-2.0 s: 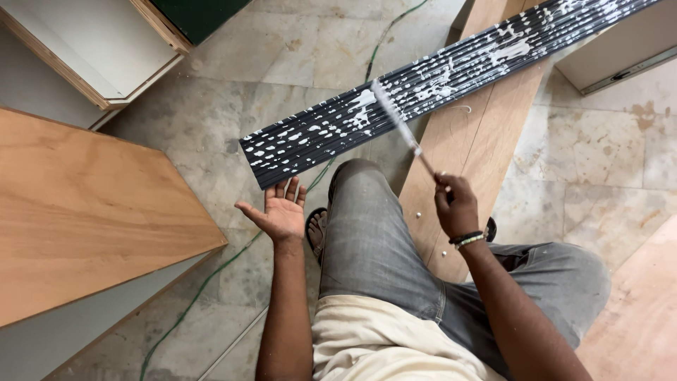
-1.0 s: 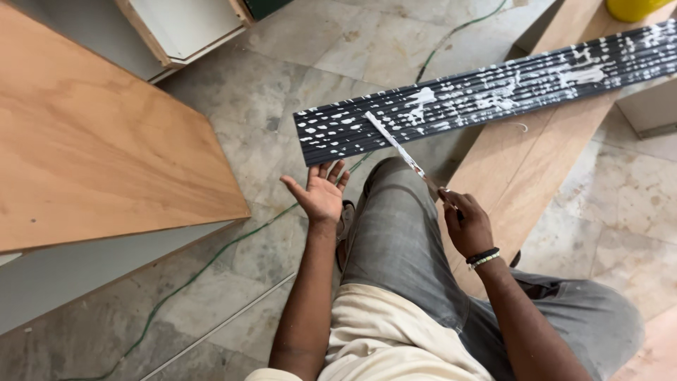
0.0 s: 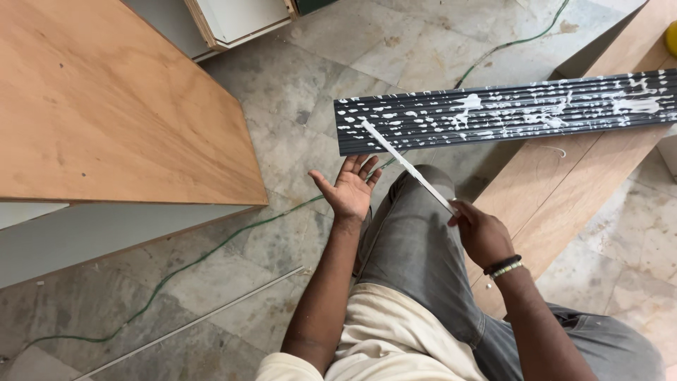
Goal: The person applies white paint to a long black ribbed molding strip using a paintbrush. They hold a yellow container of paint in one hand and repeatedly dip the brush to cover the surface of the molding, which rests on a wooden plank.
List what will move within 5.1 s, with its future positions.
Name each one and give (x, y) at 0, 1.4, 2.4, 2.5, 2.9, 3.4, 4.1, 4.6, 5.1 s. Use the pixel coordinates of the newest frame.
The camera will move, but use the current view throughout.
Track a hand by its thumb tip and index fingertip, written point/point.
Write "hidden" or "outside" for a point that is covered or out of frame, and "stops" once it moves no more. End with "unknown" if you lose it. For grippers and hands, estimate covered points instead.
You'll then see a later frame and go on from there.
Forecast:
thin flat applicator stick coated in white: (408, 167) (405, 163) (480, 155) (485, 153) (497, 156) (501, 149) (526, 159) (519, 158) (519, 165)
left hand: (309, 172)/(360, 147) (314, 175)/(363, 151) (321, 187)/(364, 167) (325, 190)/(365, 172) (335, 178)/(370, 167) (338, 182)/(370, 174) (374, 174)/(387, 180) (485, 180)/(471, 176) (499, 209)/(483, 198)
right hand: (462, 215)/(452, 198) (457, 205)/(449, 195) (511, 208)/(507, 186) (514, 211)/(510, 191) (520, 215)/(516, 197) (525, 209)/(523, 191) (540, 213)/(543, 196) (536, 215)/(535, 201) (538, 219)/(538, 205)

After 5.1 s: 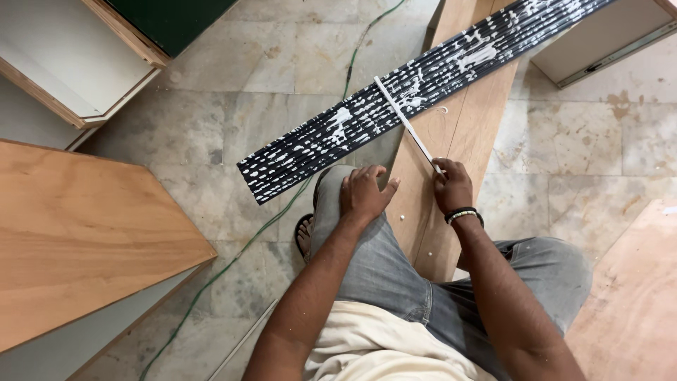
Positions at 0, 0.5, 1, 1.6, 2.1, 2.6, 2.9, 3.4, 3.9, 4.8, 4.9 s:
thin flat applicator stick coated in white: (408, 126) (424, 117) (431, 117) (437, 122) (445, 121) (460, 116) (476, 104) (486, 99) (509, 84) (527, 73) (533, 69)
left hand: (398, 181)/(383, 172) (396, 181)/(382, 173) (391, 183)/(378, 176) (389, 184)/(376, 177) (388, 185)/(374, 177) (384, 189)/(369, 179) (383, 193)/(367, 179) (384, 194)/(369, 181) (384, 192)/(370, 176) (454, 179)/(446, 162) (456, 176)/(447, 163)
right hand: (442, 173)/(437, 160) (453, 171)/(450, 157) (458, 170)/(454, 154) (455, 182)/(465, 156) (467, 180)/(468, 163) (473, 176)/(475, 158) (482, 173)/(484, 153) (502, 159)/(503, 139) (507, 160)/(508, 138) (525, 138)/(526, 118) (530, 133)/(531, 112)

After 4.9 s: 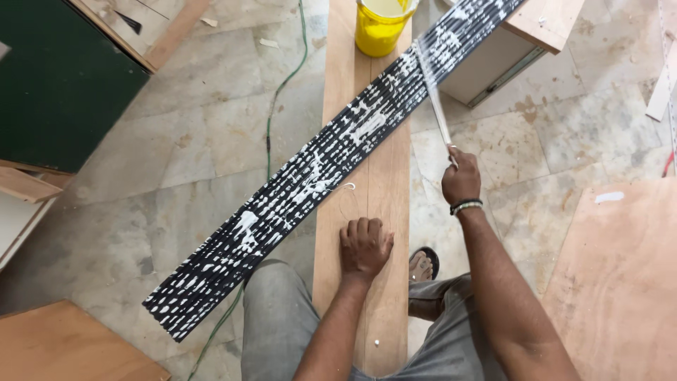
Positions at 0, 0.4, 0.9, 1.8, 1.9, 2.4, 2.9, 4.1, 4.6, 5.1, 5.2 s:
thin flat applicator stick coated in white: (437, 103) (445, 83) (461, 75) (398, 149) (384, 165) (374, 183) (354, 196) (324, 230) (334, 220) (368, 189) (372, 195)
left hand: (391, 236)/(378, 225) (386, 233)/(374, 222) (387, 231)/(375, 220) (366, 247)/(355, 234) (340, 245)/(335, 238) (312, 235)/(320, 233) (304, 237)/(321, 225) (321, 226)/(312, 218) (327, 225)/(316, 215) (319, 230)/(309, 214) (320, 227)/(308, 214)
right hand: (456, 166)/(450, 146) (465, 144)/(461, 125) (473, 139)/(469, 122) (428, 220)/(421, 201) (423, 222)/(417, 205) (413, 243)/(406, 226) (405, 256)/(393, 238) (392, 283)/(377, 270) (399, 272)/(385, 258) (406, 256)/(401, 242) (411, 260)/(407, 245)

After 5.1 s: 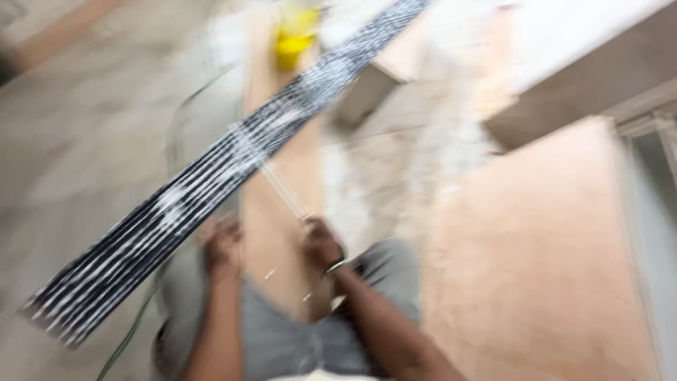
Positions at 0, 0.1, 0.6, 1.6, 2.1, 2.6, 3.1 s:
thin flat applicator stick coated in white: (273, 176) (277, 180) (269, 184) (263, 184) (260, 189) (268, 181) (288, 173)
left hand: (227, 222)/(215, 214) (228, 221)/(213, 216) (223, 223)/(212, 221) (224, 219)/(222, 218) (246, 218)/(245, 221) (249, 219)/(242, 221) (248, 220)/(236, 222)
right hand: (310, 231)/(305, 219) (316, 232)/(311, 220) (313, 236)/(307, 224) (307, 243)/(300, 229) (304, 245)/(296, 229) (306, 233)/(301, 219) (315, 224)/(311, 209)

